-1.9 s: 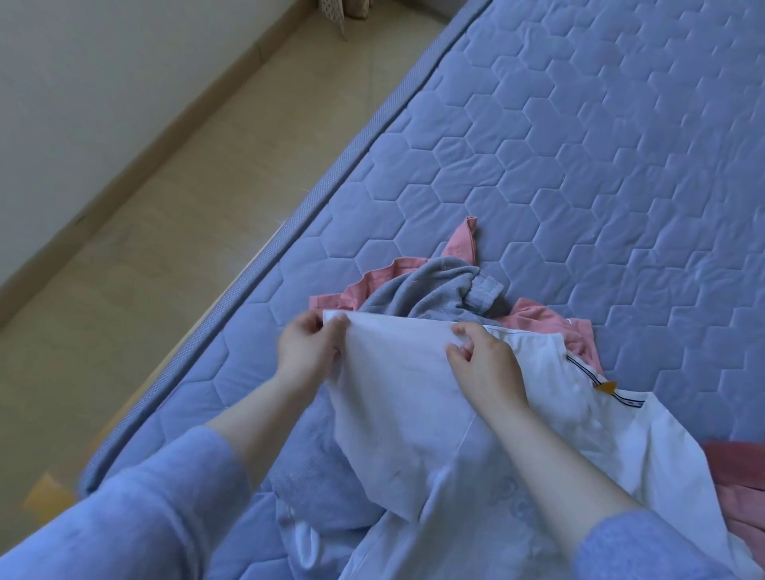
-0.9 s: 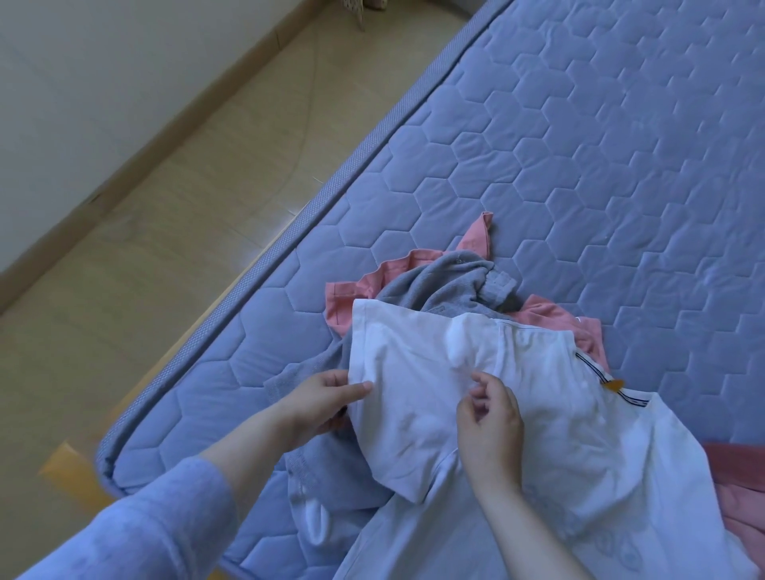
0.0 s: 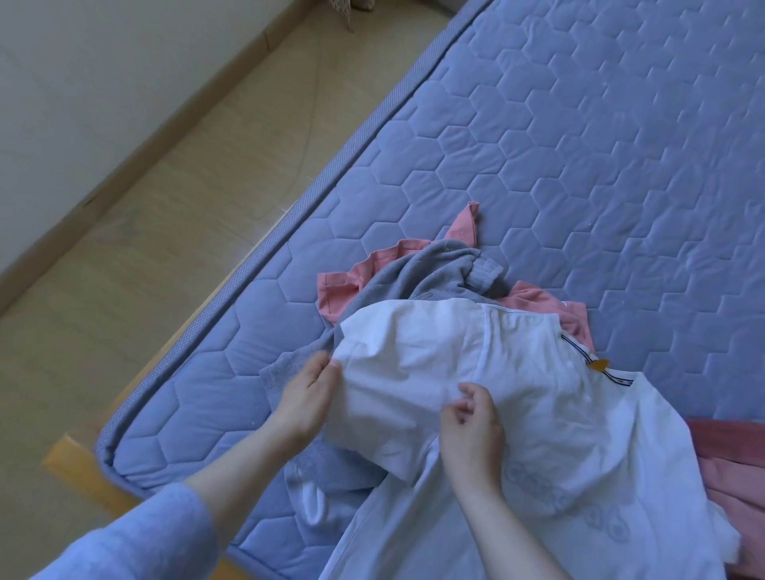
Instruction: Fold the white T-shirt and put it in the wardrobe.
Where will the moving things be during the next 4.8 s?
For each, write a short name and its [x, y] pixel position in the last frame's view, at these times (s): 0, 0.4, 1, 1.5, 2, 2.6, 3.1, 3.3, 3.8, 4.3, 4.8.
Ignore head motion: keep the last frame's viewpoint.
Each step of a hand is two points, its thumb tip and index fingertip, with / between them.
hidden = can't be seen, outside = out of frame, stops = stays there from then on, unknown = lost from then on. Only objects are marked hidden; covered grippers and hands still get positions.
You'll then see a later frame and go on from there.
white T-shirt: [526, 478] [529, 490] [563, 515] [555, 522] [545, 518] [564, 529] [596, 539] [605, 540] [694, 562] [668, 550] [697, 570]
left hand: [335, 360]/[333, 379] [379, 346]/[371, 358] [555, 412]/[546, 358] [417, 484]/[418, 447] [398, 490]/[401, 483] [507, 464]/[497, 458] [655, 469]/[654, 462] [699, 473]/[696, 449] [701, 479]/[700, 444] [722, 504]/[714, 480] [762, 486]/[748, 468]
right hand: [451, 408]/[455, 385] [452, 419]/[451, 399] [528, 427]/[508, 413] [544, 410]/[547, 423] [555, 372]/[550, 378] [602, 436]/[607, 427] [753, 556]/[743, 538] [738, 542]/[737, 533] outside outside outside

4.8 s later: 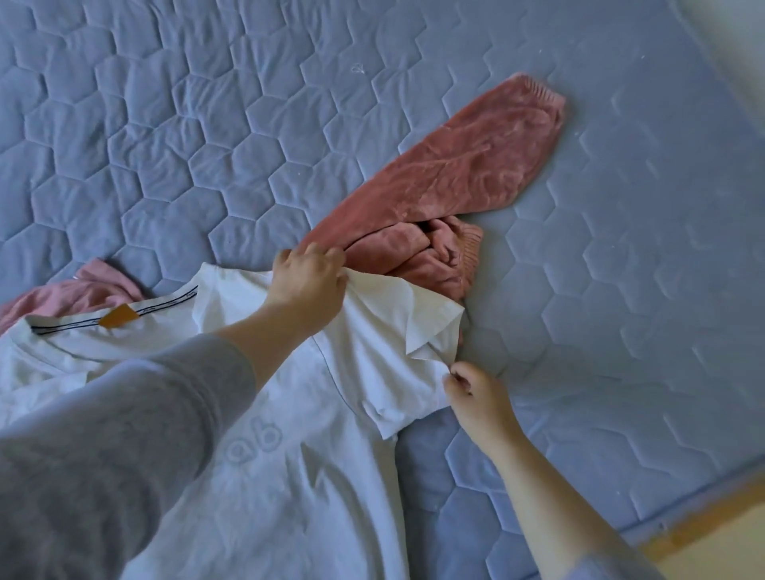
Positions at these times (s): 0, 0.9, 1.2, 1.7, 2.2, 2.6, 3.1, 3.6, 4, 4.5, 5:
white T-shirt: [245, 454] [319, 435] [322, 432] [313, 448] [171, 535] [150, 541] [153, 542] [166, 525] [174, 540] outside outside
left hand: [342, 270]/[335, 261] [458, 279]/[461, 246] [452, 263]/[454, 256] [456, 247]/[461, 255] [295, 292]/[307, 300] [198, 362]/[174, 316] [204, 420]/[213, 399] [256, 466]/[260, 425] [281, 555]/[290, 525] outside outside
right hand: [448, 378]/[457, 396] [443, 403]/[463, 420] [479, 380]/[511, 415] [483, 395]/[491, 417] [389, 466]/[413, 503] [248, 525]/[257, 502] [339, 494]/[353, 441] [375, 511]/[384, 519] [403, 558]/[403, 567] outside outside

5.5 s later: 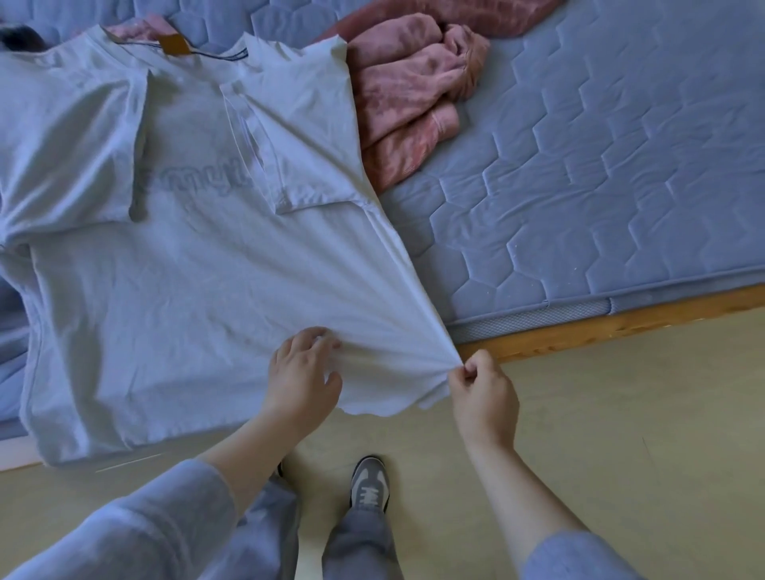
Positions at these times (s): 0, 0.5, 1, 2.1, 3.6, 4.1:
white T-shirt: [209, 251] [224, 250] [224, 250] [224, 250] [219, 212] [212, 136]
left hand: [334, 368]/[337, 338] [224, 411]/[223, 388] [62, 445]/[53, 441] [21, 225]/[28, 224] [112, 109]/[97, 77] outside
right hand: [462, 369]/[468, 375] [377, 370]/[387, 341] [199, 392]/[194, 372] [219, 224]/[219, 218] [274, 81]/[277, 74] outside

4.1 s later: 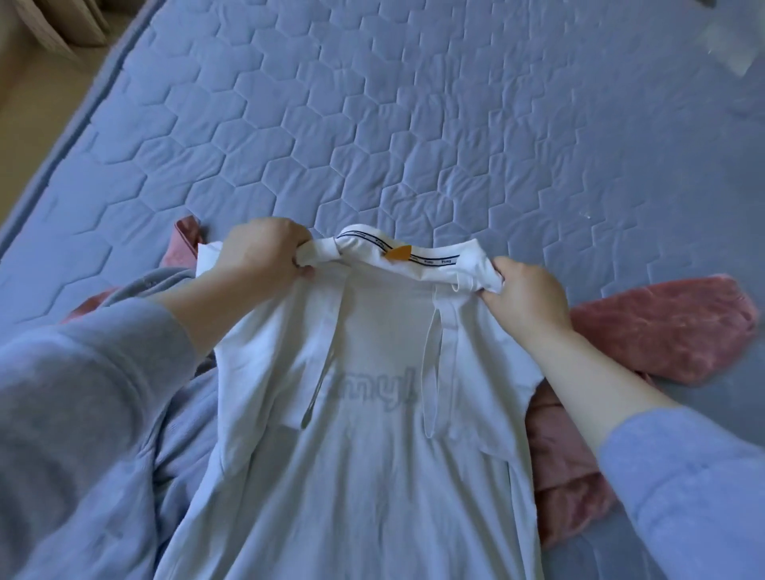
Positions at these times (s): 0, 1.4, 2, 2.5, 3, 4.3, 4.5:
white T-shirt: [371, 437] outside outside outside outside outside outside
left hand: [310, 266]/[302, 259] [287, 483]/[278, 476] outside outside outside outside outside
right hand: [484, 286]/[492, 284] [535, 524]/[556, 525] outside outside outside [139, 483]/[138, 470] [147, 462]/[142, 454]

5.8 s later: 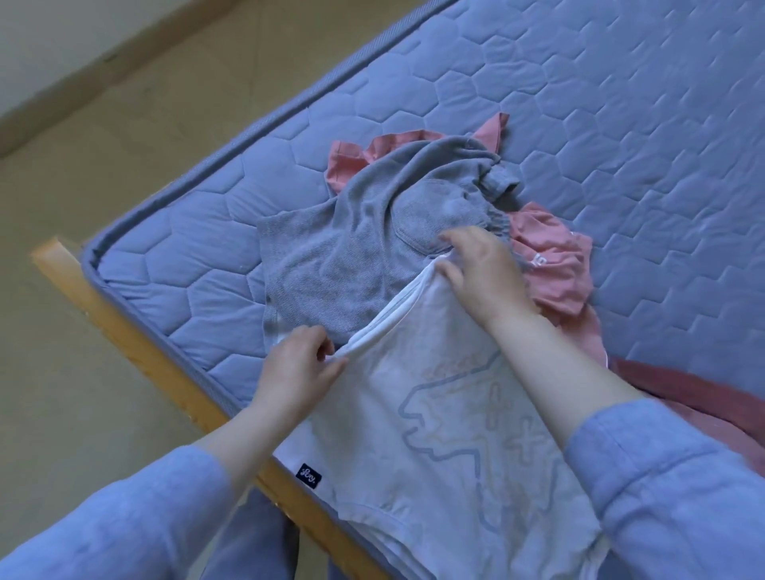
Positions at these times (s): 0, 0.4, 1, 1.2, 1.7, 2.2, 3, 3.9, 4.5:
white T-shirt: [448, 431] [465, 458] [481, 457] [484, 464] [503, 471] [512, 476] [519, 476] [532, 500] [494, 484]
left hand: [340, 355]/[328, 355] [503, 390]/[500, 388] [621, 458]/[620, 424] [616, 456]/[611, 422] [622, 451]/[616, 435] [624, 449]/[624, 443] [632, 451]/[633, 447] [677, 495]/[690, 492] [652, 401]/[661, 416]
right hand: [443, 260]/[442, 237] [626, 412]/[623, 403] [644, 473]/[651, 502] [645, 464]/[619, 477] [650, 471]/[616, 488] [643, 477]/[627, 486] [676, 477]/[680, 493] outside outside

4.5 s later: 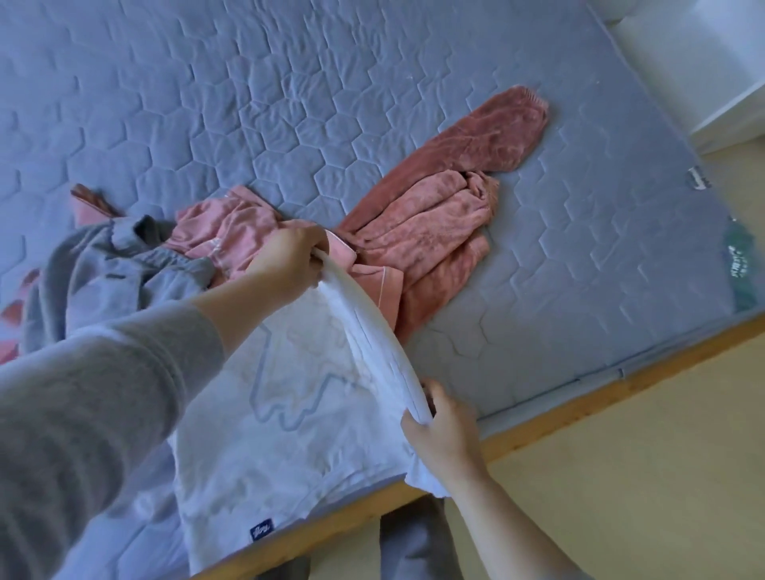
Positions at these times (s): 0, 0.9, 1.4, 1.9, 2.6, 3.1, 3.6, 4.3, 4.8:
white T-shirt: [305, 401] [248, 409] [249, 409] [256, 410] [193, 319] hidden hidden hidden hidden
left hand: [307, 259]/[319, 260] [160, 315]/[150, 293] [188, 426]/[163, 434] [204, 425]/[199, 441] [31, 302]/[45, 302] unknown
right hand: [404, 415]/[406, 394] [181, 487]/[194, 454] [283, 441]/[280, 430] [302, 396]/[323, 384] [321, 260]/[320, 247] unknown

